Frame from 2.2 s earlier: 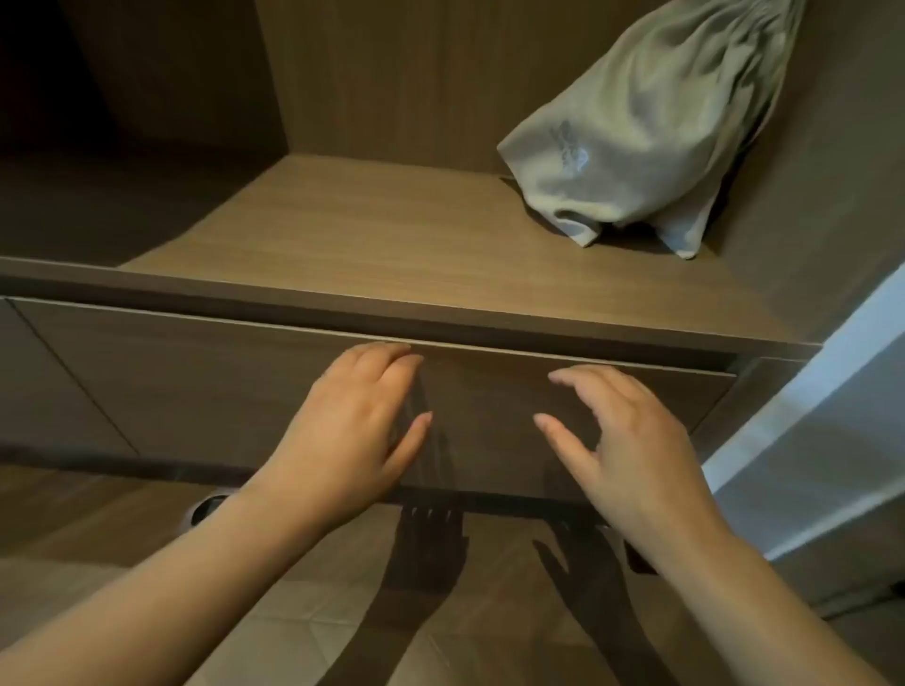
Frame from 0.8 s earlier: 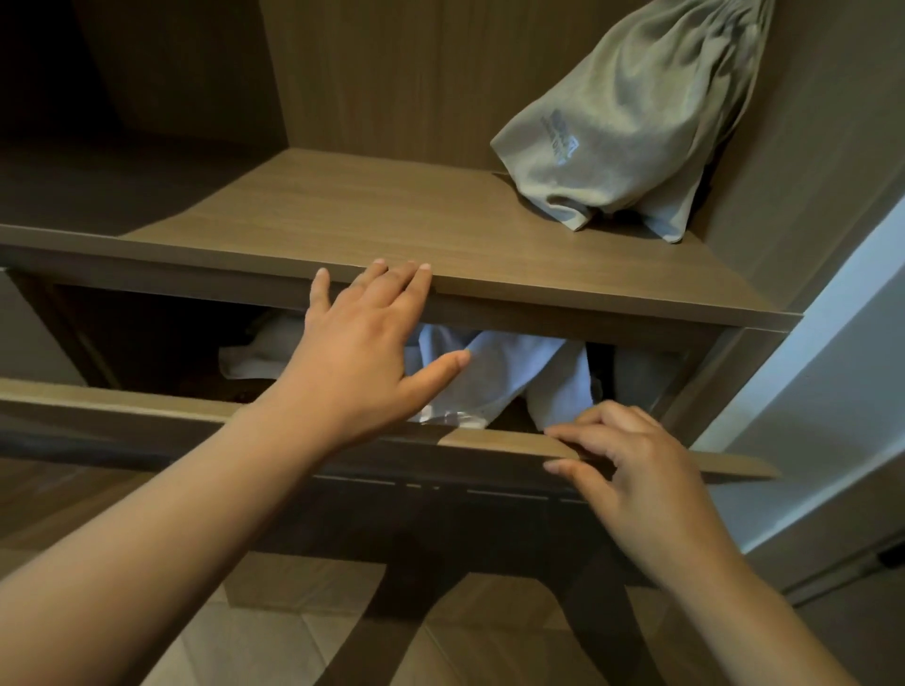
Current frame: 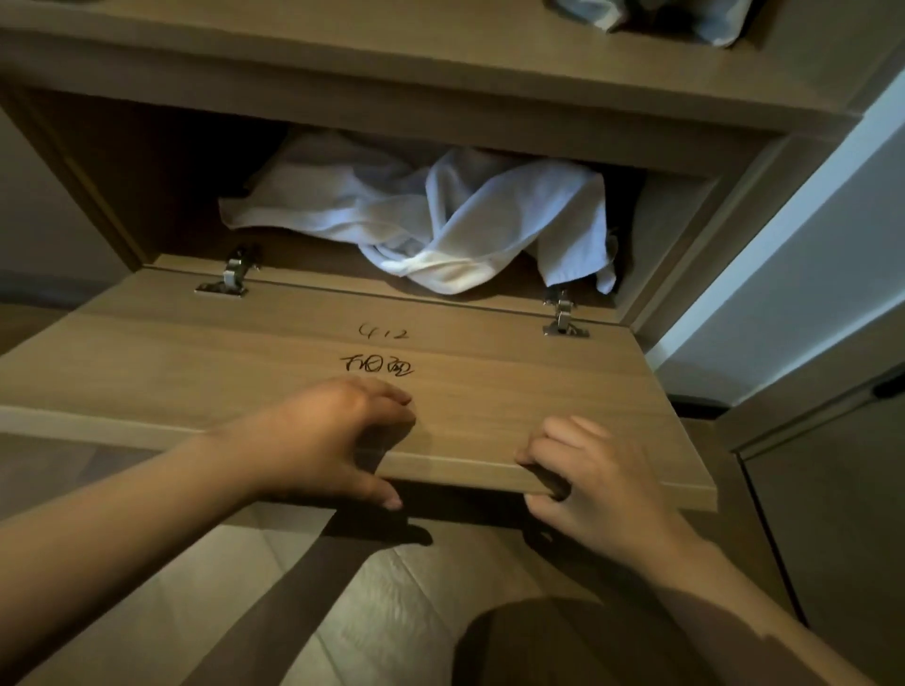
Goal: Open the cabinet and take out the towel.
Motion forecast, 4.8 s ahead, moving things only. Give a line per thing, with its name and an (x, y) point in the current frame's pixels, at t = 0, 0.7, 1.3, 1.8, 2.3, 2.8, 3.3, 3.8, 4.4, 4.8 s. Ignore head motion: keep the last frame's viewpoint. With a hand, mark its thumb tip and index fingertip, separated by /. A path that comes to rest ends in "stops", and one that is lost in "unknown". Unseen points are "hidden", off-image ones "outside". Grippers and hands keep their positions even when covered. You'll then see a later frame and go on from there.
white towel: (438, 212) (438, 212) (438, 212) (438, 212) (438, 212) (438, 212) (438, 212) (392, 202) (360, 233) (353, 253)
left hand: (405, 496)/(431, 411) (363, 510)/(401, 445) (410, 525)/(395, 514) (387, 486)/(358, 528) (384, 469)/(370, 507) (374, 425)/(364, 448) (376, 374)/(368, 388) (369, 378)/(362, 392) (363, 328)/(371, 362) (373, 290)/(392, 319)
right hand: (520, 495)/(518, 479) (531, 491)/(543, 469) (544, 494)/(547, 505) (535, 502)/(532, 500) (536, 501)/(532, 498) (512, 449)/(509, 448) (447, 315)/(451, 261) (402, 268)/(431, 227) (422, 317)/(446, 329) (410, 358)/(409, 355)

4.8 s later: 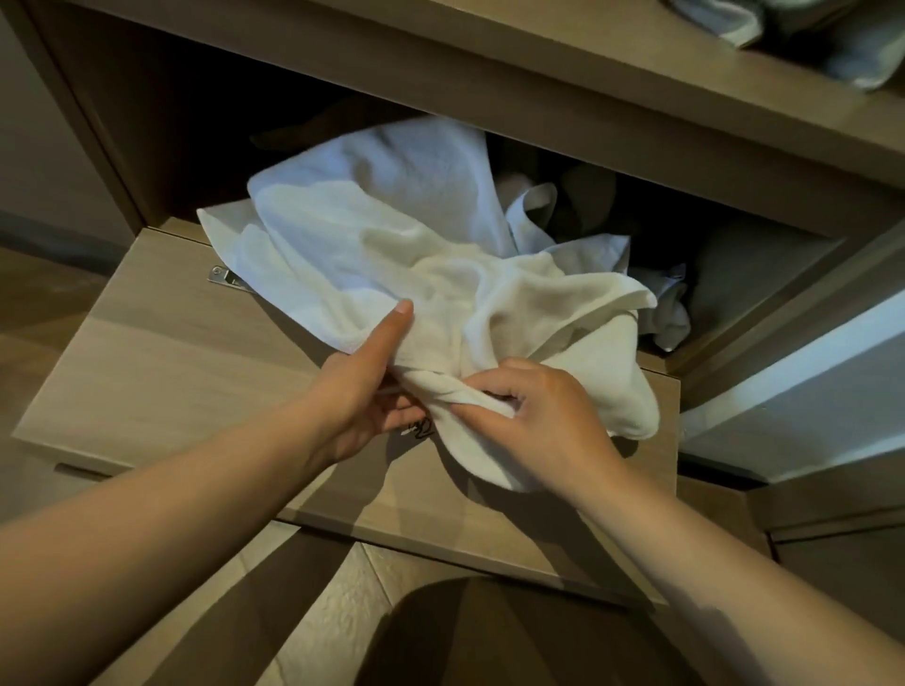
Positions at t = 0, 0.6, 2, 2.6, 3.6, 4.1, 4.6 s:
white towel: (445, 290) (445, 312) (467, 348) (465, 352) (466, 372) (471, 351) (458, 336)
left hand: (418, 309)/(427, 341) (411, 322)/(411, 322) (434, 307)/(392, 299) (430, 306)/(398, 295) (426, 294)/(397, 298) (410, 243)/(454, 261) (413, 199)/(448, 207)
right hand: (451, 398)/(446, 390) (485, 269)/(560, 200) (549, 237)/(553, 223) (557, 252)/(577, 227) (502, 227)/(533, 210) (492, 237)/(486, 219) (465, 365)/(508, 171)

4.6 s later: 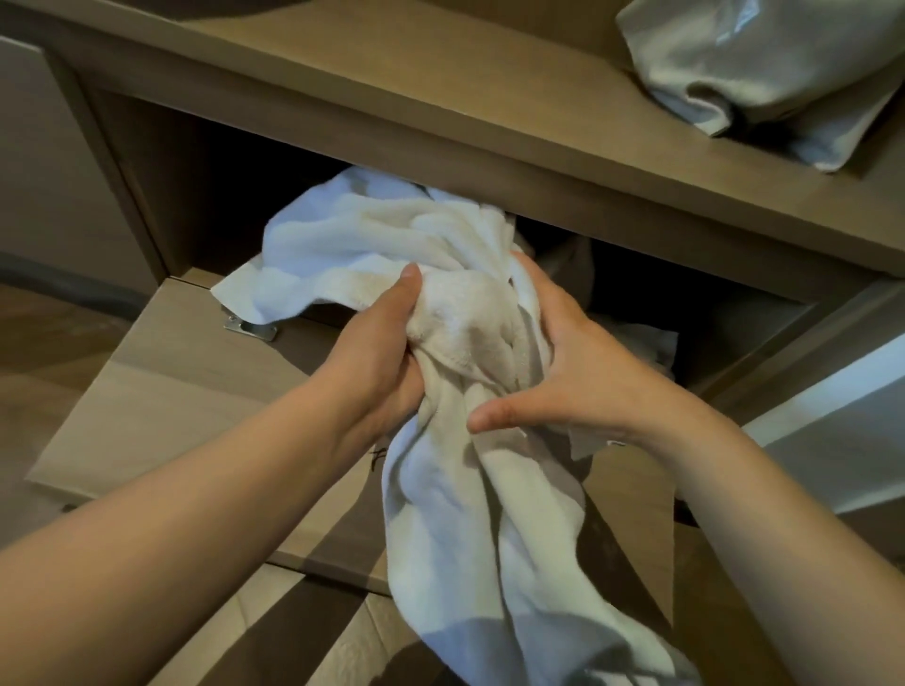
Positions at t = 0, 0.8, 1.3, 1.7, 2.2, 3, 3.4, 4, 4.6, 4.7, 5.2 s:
white towel: (460, 389) (467, 412) (509, 395) (578, 401) (679, 367) (594, 323) (503, 414) (487, 419) (478, 400) (480, 402) (494, 396)
left hand: (421, 267)/(452, 275) (443, 359)/(374, 238) (516, 330)/(484, 205) (546, 322)/(519, 151) (713, 292)/outside (577, 229)/(558, 199) (532, 347)/(489, 337) (502, 348)/(411, 257) (492, 326)/(467, 306) (493, 328)/(464, 305) (501, 314)/(471, 301)
right hand: (467, 424)/(507, 243) (506, 368)/(534, 259) (567, 320)/(595, 203) (720, 335)/(777, 121) (873, 211)/outside (740, 255)/(820, 52) (553, 364)/(596, 259) (562, 355)/(624, 335) (541, 346)/(576, 333) (544, 344)/(601, 320) (536, 338)/(538, 318)

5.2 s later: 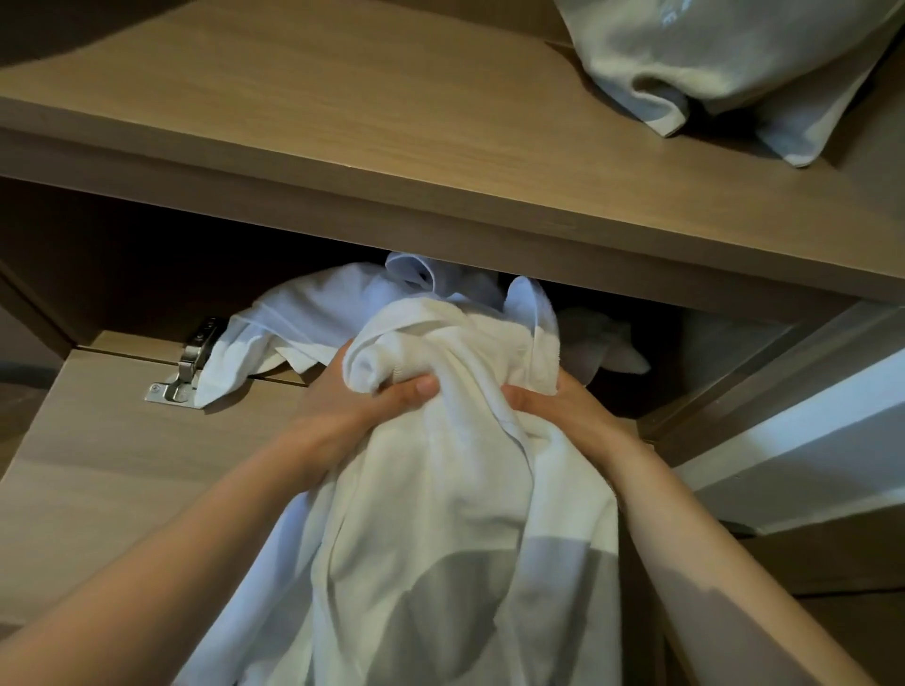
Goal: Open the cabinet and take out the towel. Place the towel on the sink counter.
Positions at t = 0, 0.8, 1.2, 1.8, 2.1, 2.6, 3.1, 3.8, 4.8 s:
white towel: (445, 467) (430, 470) (421, 523) outside hidden hidden hidden hidden outside
right hand: (486, 396)/(493, 357) (493, 414)/(505, 368) (536, 422)/(577, 386) unknown

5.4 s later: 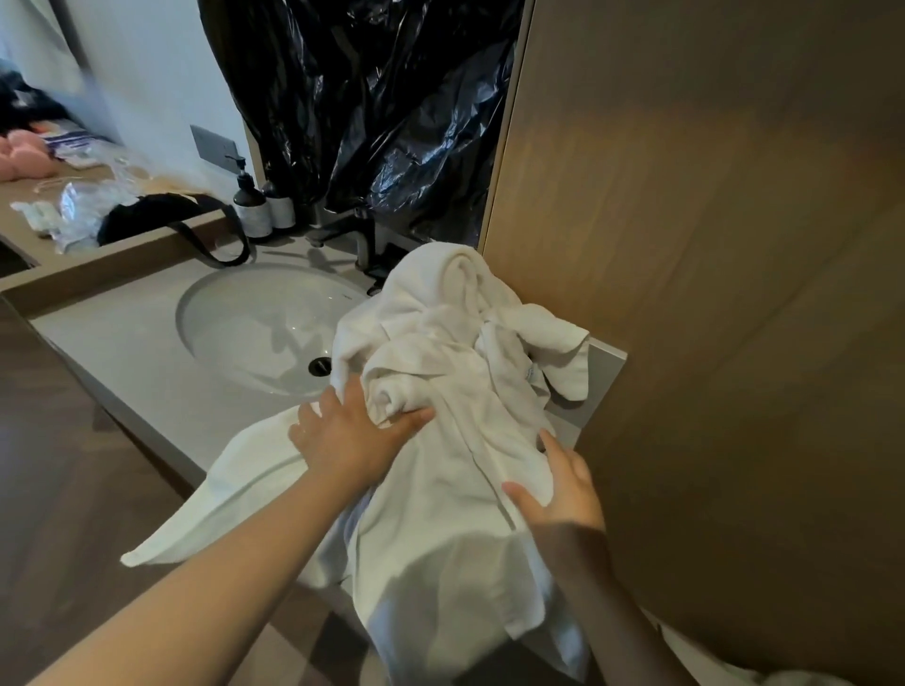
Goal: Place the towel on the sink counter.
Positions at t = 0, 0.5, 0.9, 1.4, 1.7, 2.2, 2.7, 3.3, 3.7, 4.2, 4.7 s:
white towel: (438, 431) (426, 419) (424, 412) (424, 393) (424, 393) (424, 393) (424, 393) hidden hidden hidden hidden
left hand: (429, 407)/(360, 375) (421, 455)/(357, 398) (416, 442)/(360, 392) (389, 540)/(360, 481) outside/(419, 655) outside outside outside outside outside outside
right hand: (505, 481)/(539, 432) (504, 382)/(495, 370) (501, 408)/(526, 365) (526, 590)/(538, 536) outside outside outside outside outside outside outside

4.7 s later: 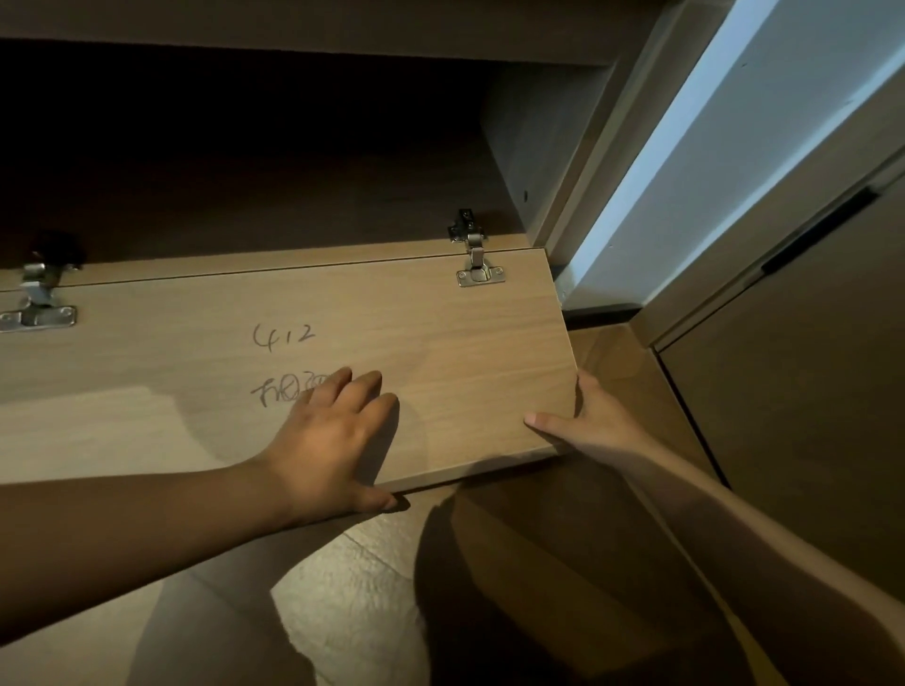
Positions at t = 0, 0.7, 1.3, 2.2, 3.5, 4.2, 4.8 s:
wooden drop-down cabinet door: (276, 382) (264, 382) (272, 386) (221, 323) (150, 158) (159, 115) (91, 11)
left hand: (404, 501)/(397, 386) (384, 507)/(411, 388) (385, 512)/(420, 391) (379, 388)/(407, 293) (341, 74)/outside (308, 42)/outside (318, 66)/outside
right hand: (522, 419)/(559, 372) (543, 466)/(576, 352) (512, 469)/(523, 457) (557, 327)/(556, 315) (516, 73)/outside (498, 28)/outside (504, 28)/outside

